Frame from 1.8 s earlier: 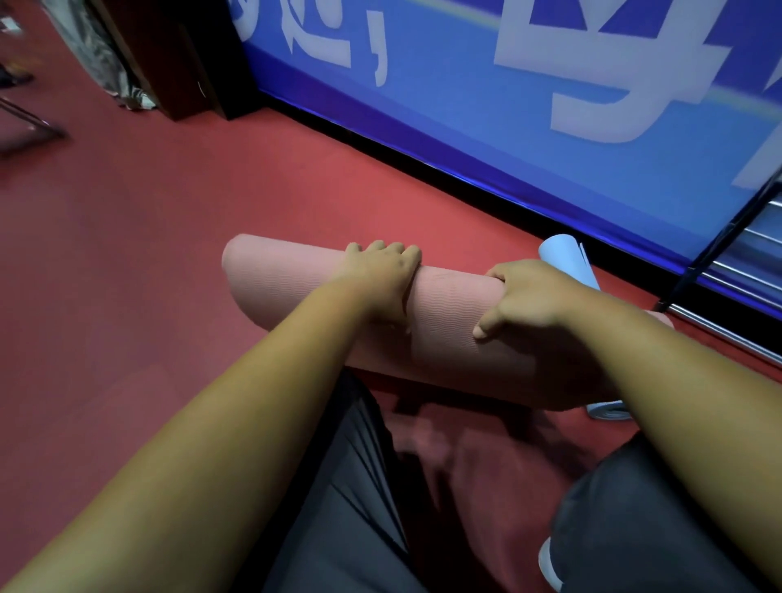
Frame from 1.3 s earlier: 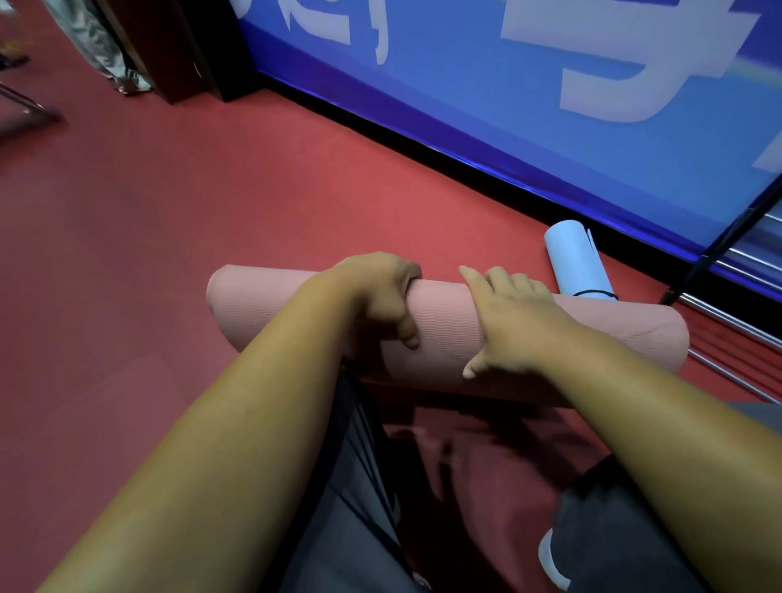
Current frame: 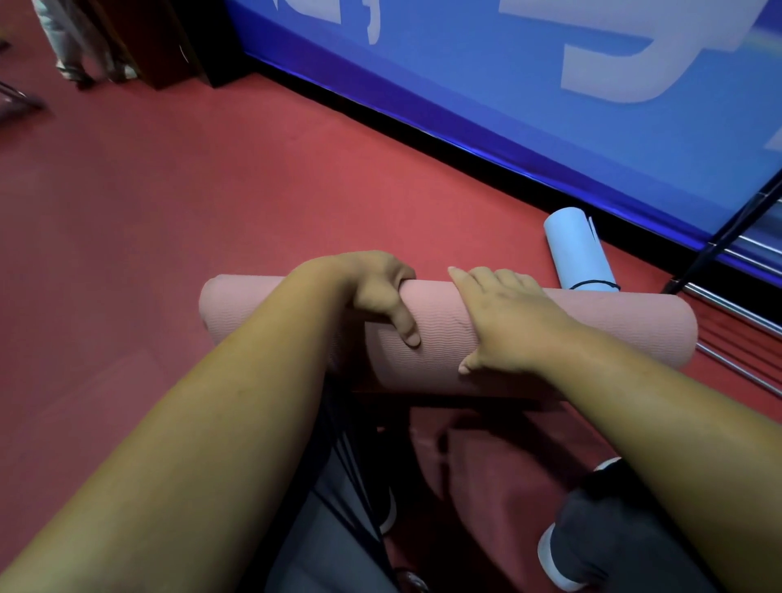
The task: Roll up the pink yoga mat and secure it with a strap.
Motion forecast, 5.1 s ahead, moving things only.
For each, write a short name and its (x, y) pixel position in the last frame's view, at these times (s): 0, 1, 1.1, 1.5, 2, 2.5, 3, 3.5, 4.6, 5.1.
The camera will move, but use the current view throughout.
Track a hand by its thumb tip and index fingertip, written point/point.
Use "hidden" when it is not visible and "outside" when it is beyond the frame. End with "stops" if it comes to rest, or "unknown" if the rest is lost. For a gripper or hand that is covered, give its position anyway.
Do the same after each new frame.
pink yoga mat: (446, 334) (449, 336) (447, 336) (435, 334) (448, 342) (437, 349) (442, 350) (447, 349) (455, 350) (454, 356)
left hand: (412, 346)/(407, 308) (427, 345)/(422, 291) (422, 342)/(416, 291) (409, 340)/(402, 298) (423, 367)/(416, 286) (424, 345)/(411, 297) (433, 332)/(419, 293) (435, 359)/(437, 289) (430, 368)/(444, 267) (437, 347)/(440, 286)
right hand: (454, 374)/(453, 262) (454, 351)/(463, 279) (459, 359)/(461, 266) (455, 361)/(458, 273) (469, 350)/(465, 303) (455, 362)/(451, 273) (459, 363)/(468, 305) (465, 347)/(470, 312) (472, 344)/(492, 311) (469, 334)/(478, 284)

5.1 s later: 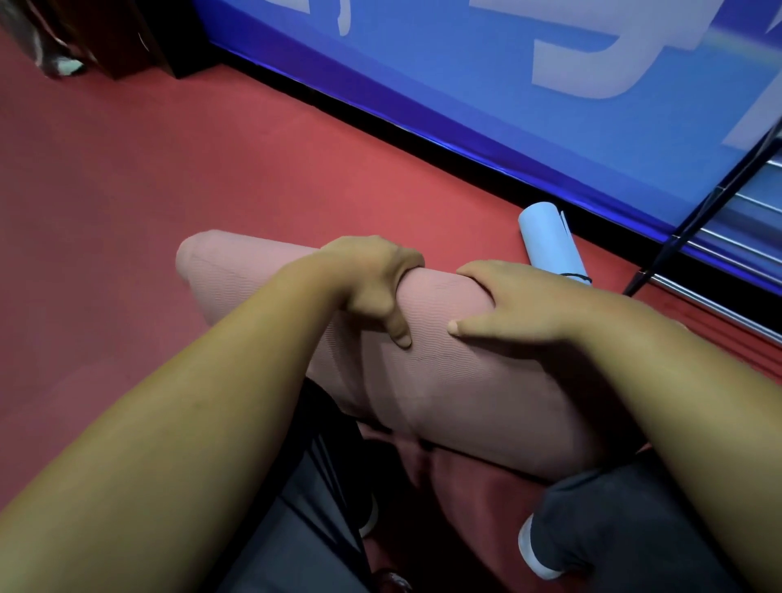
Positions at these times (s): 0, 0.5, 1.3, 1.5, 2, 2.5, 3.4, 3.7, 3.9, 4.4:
pink yoga mat: (430, 355) (429, 347) (427, 356) (424, 358) (424, 361) (430, 359) (411, 353) (414, 350) (428, 346) (427, 359)
left hand: (412, 346)/(414, 283) (412, 338)/(409, 287) (405, 360)/(416, 285) (407, 353)/(403, 294) (400, 349)/(396, 309) (404, 379)/(411, 277) (387, 337)/(379, 302) (406, 330)/(399, 294) (410, 357)/(411, 270) (409, 361)/(419, 293)
right hand: (445, 333)/(454, 280) (446, 360)/(462, 268) (452, 352)/(453, 300) (440, 353)/(443, 257) (442, 380)/(452, 284) (458, 354)/(462, 320) (431, 377)/(440, 257) (441, 361)/(440, 275) (450, 351)/(448, 290) (448, 350)/(451, 305)

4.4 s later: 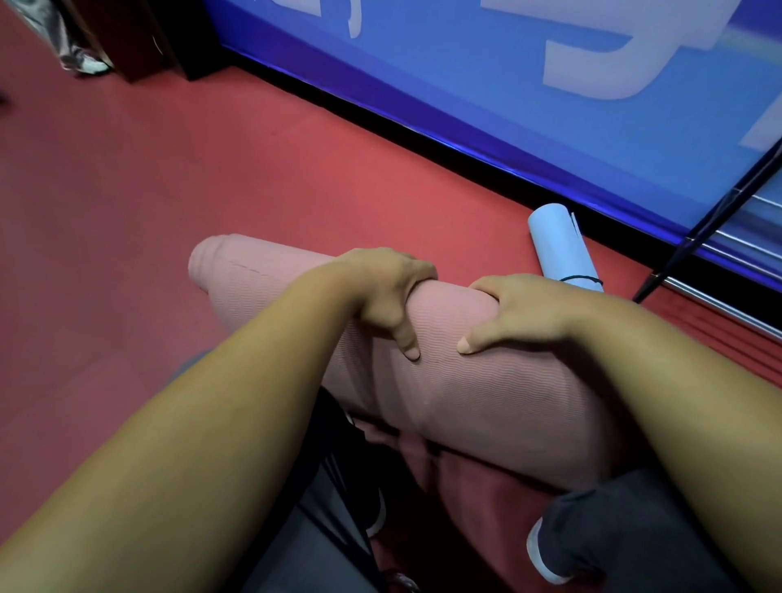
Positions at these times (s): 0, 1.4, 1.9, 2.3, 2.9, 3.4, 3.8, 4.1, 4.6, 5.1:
pink yoga mat: (437, 361) (443, 369) (443, 355) (446, 355) (440, 359) (434, 358) (443, 351) (447, 359) (431, 349) (443, 341)
left hand: (420, 362)/(430, 295) (429, 370)/(434, 291) (424, 347)/(423, 300) (429, 341)/(431, 290) (420, 374)/(437, 300) (415, 353)/(414, 314) (433, 347)/(428, 307) (432, 381)/(437, 291) (417, 357)/(419, 303) (434, 343)/(423, 300)
right hand: (459, 351)/(462, 307) (471, 367)/(462, 309) (460, 389)/(463, 269) (454, 375)/(460, 297) (462, 367)/(455, 317) (455, 391)/(456, 271) (463, 389)/(461, 302) (475, 373)/(466, 316) (448, 358)/(455, 279) (461, 378)/(458, 288)

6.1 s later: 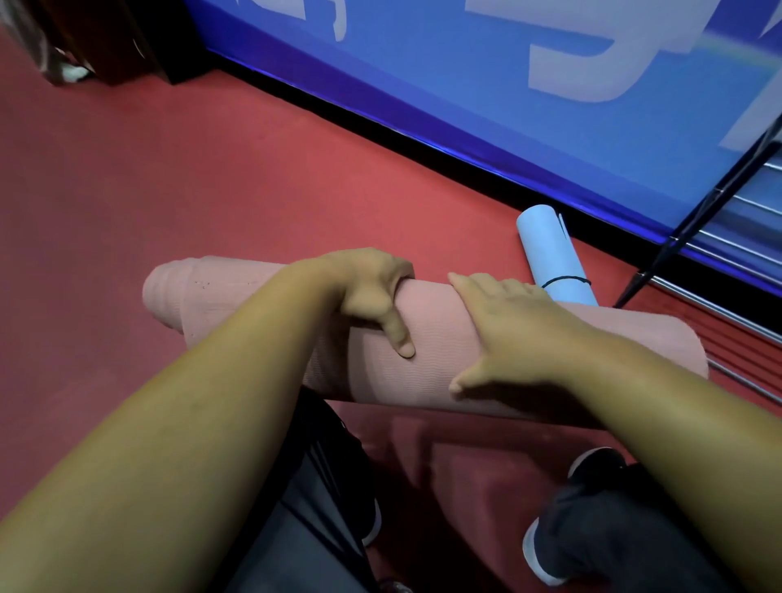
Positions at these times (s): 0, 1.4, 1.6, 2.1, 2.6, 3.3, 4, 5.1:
pink yoga mat: (430, 342) (424, 342) (427, 345) (431, 334) (425, 338) (434, 351) (442, 338) (449, 325)
left hand: (410, 356)/(409, 297) (406, 361)/(410, 310) (408, 363)/(411, 320) (412, 384)/(424, 278) (410, 361)/(408, 301) (429, 347)/(415, 310) (418, 377)/(433, 295) (428, 370)/(431, 290)
right hand: (446, 392)/(452, 271) (450, 407)/(442, 275) (454, 403)/(442, 277) (465, 362)/(457, 315) (443, 382)/(442, 279) (447, 398)/(452, 322) (458, 361)/(453, 306) (463, 366)/(460, 290)

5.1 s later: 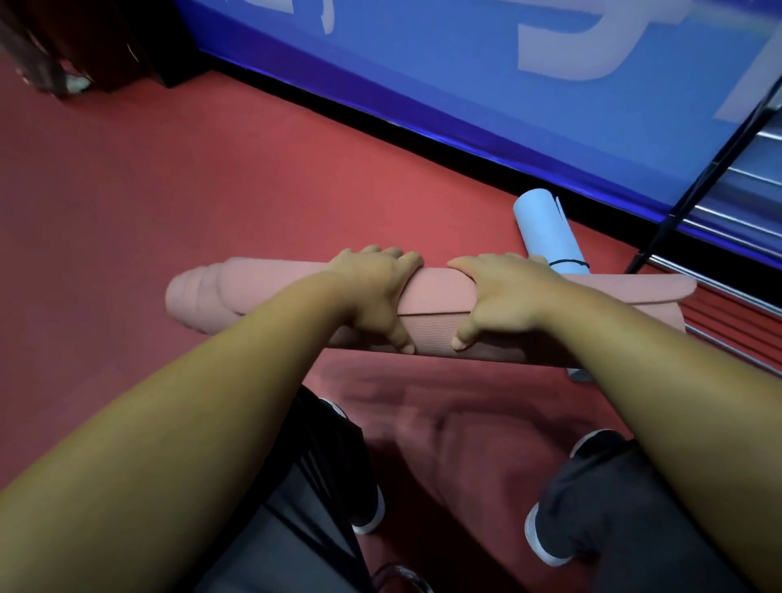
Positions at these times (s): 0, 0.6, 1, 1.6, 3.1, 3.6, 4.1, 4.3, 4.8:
pink yoga mat: (434, 311) (474, 209) (514, 204) (465, 245) (470, 286) (458, 284) (485, 298) (472, 263) (447, 265)
left hand: (414, 355)/(417, 277) (475, 259)/(424, 217) (483, 284)/(443, 237) (393, 113)/(460, 183) (447, 153)/(437, 212) (443, 152)/(429, 195) (506, 220)/(485, 239) (488, 203)/(471, 194) (445, 250)/(441, 209)
right hand: (447, 349)/(445, 275) (512, 149)/(526, 201) (506, 151)/(557, 179) (474, 245)/(486, 208) (508, 143)/(496, 199) (481, 143)/(480, 183) (508, 191)/(507, 203) (496, 196)/(506, 178) (449, 248)/(461, 242)

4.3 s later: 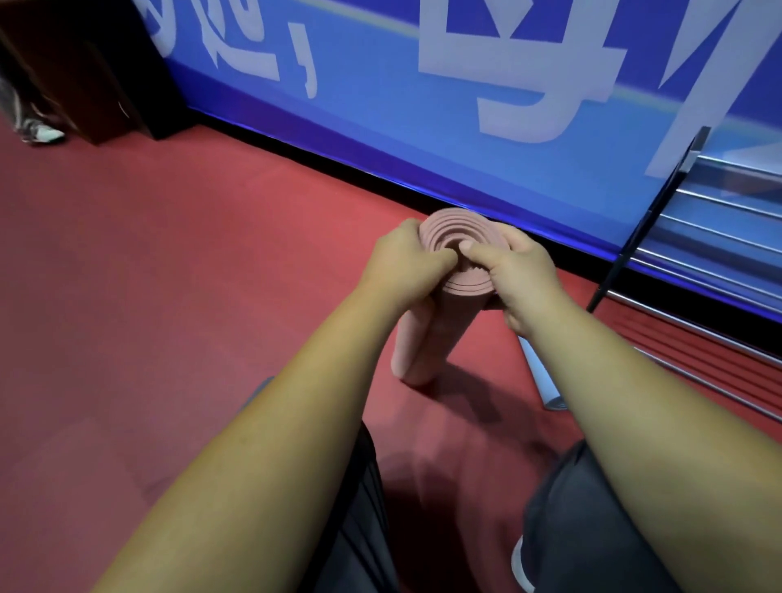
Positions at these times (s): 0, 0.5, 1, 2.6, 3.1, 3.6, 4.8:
pink yoga mat: (442, 306) (422, 307) (401, 297) (282, 400) (276, 398) (279, 395) (390, 309)
black elastic loop strap: hidden hidden hidden outside (265, 582) (267, 576) (350, 307)
left hand: (452, 256)/(438, 247) (420, 294)/(415, 257) (384, 295)/(392, 276) outside/(265, 577) (252, 585)/(254, 566) (253, 571)/(258, 557) (372, 311)/(365, 288)
right hand: (460, 250)/(467, 234) (423, 292)/(433, 287) (400, 293)/(404, 261) (226, 488)/(229, 453) (229, 485)/(232, 464) (235, 482)/(237, 460) (388, 305)/(404, 287)

